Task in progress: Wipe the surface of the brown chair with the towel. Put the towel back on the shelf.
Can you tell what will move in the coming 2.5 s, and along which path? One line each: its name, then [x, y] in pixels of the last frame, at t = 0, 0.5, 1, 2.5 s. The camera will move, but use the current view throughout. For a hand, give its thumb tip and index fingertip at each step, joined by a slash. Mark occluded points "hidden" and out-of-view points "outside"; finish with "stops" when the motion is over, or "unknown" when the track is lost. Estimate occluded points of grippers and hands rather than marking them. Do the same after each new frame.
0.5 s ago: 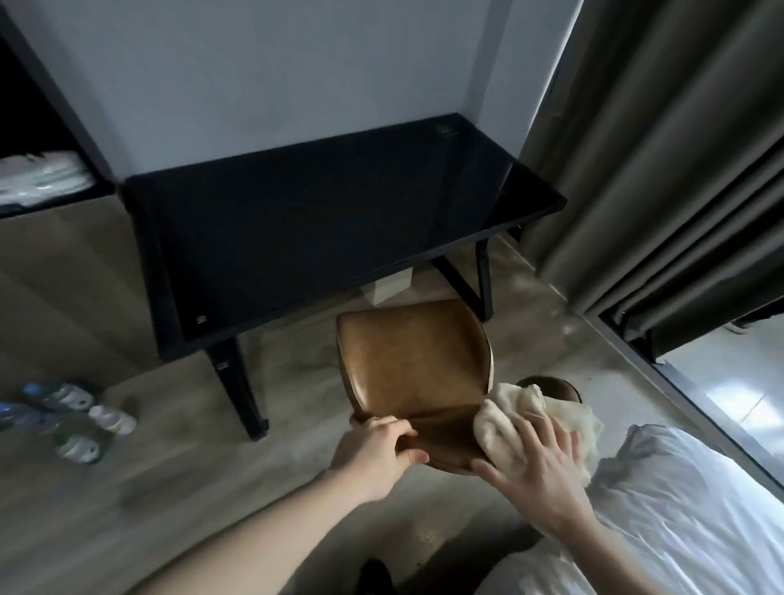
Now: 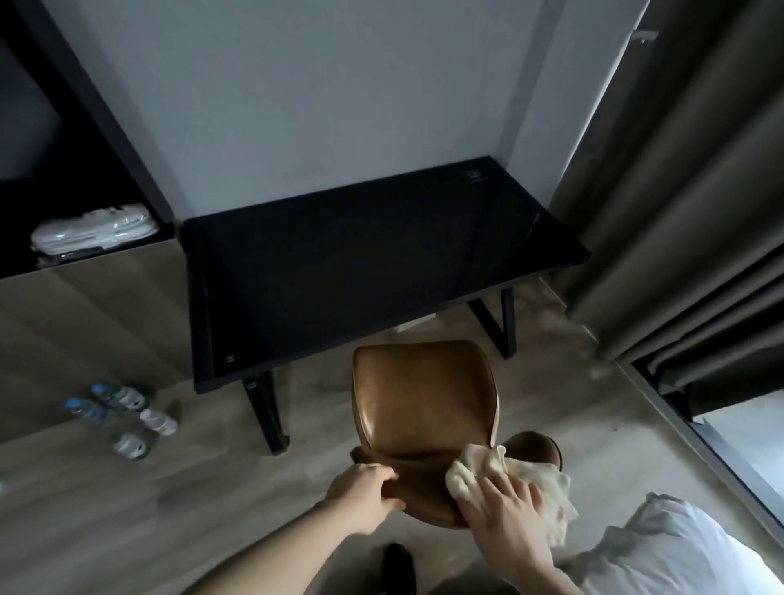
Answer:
cream towel: [512, 487] [342, 388] [107, 353] outside
left hand: [406, 496]/[399, 470] [304, 408]/[291, 359] [55, 342]/[59, 330] outside
right hand: [464, 491]/[462, 476] [344, 359]/[346, 379] [141, 294]/[124, 304] outside

